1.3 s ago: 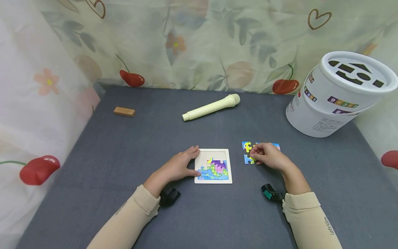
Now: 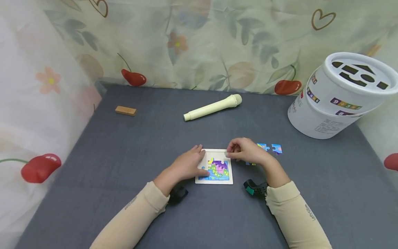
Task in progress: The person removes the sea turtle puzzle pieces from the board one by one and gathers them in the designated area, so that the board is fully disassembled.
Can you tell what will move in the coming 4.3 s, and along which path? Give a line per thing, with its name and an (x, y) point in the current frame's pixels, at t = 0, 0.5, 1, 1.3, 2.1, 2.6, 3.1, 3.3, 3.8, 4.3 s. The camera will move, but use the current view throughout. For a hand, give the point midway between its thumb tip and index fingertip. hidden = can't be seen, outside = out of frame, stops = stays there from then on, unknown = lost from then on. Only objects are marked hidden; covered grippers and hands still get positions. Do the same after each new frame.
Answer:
green, yellow and purple center puzzle piece: (214, 166) (213, 166) (214, 166) (214, 165) (217, 163) (233, 158) (258, 158) (265, 161) stops
right hand: (226, 154) (212, 161) (213, 161) (213, 161) (218, 156) (233, 153) (257, 151) (262, 152) (263, 156) (264, 157)

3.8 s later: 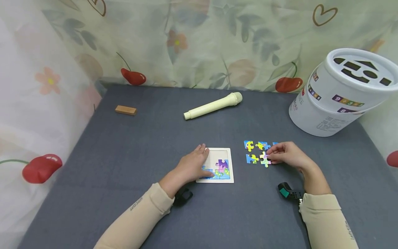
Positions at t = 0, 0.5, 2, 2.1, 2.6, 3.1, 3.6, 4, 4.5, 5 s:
purple edge puzzle piece: (223, 163) (223, 163) (223, 163) (223, 163) (223, 163) (223, 164) (222, 163) (223, 163) (223, 162) (243, 158)
right hand: (264, 155) (265, 155) (264, 151) (263, 151) (230, 154) (223, 162) (223, 162) (224, 161) (223, 157) (242, 154)

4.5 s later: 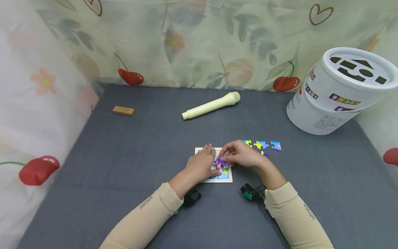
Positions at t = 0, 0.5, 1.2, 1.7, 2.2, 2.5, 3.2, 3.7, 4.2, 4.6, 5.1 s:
purple edge puzzle piece: (221, 162) (241, 158) (277, 157) stops
right hand: (221, 157) (241, 154) (275, 151) (279, 154) (278, 154) (277, 154) (277, 154) (277, 154) (272, 149) (240, 146) (202, 158)

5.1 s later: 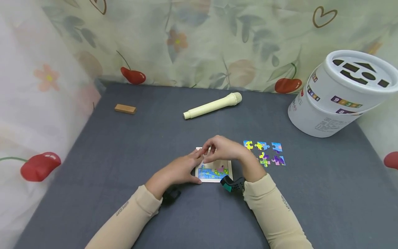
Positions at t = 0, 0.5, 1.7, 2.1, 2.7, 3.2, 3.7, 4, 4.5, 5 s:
blue corner puzzle piece: (204, 173) (203, 173) (203, 172) (214, 169) (247, 170) (253, 172) stops
right hand: (203, 158) (203, 166) (204, 165) (216, 161) (246, 164) (254, 167) stops

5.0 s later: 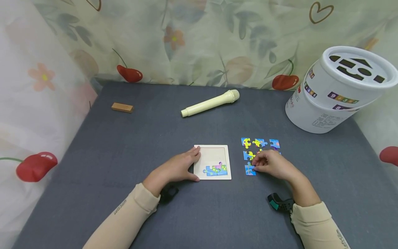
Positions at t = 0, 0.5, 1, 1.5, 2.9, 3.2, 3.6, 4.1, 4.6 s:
right hand: (252, 166) (247, 160) (218, 160) (214, 168) (215, 168) (215, 169) (215, 169) (215, 167) (216, 166)

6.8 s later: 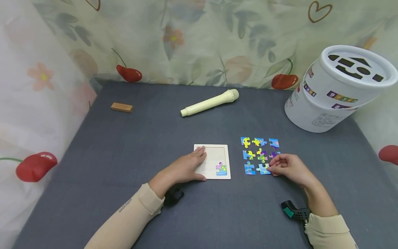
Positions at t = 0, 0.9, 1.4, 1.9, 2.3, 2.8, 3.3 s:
right hand: (266, 166) (266, 167) (266, 167) (251, 160) (223, 164) stops

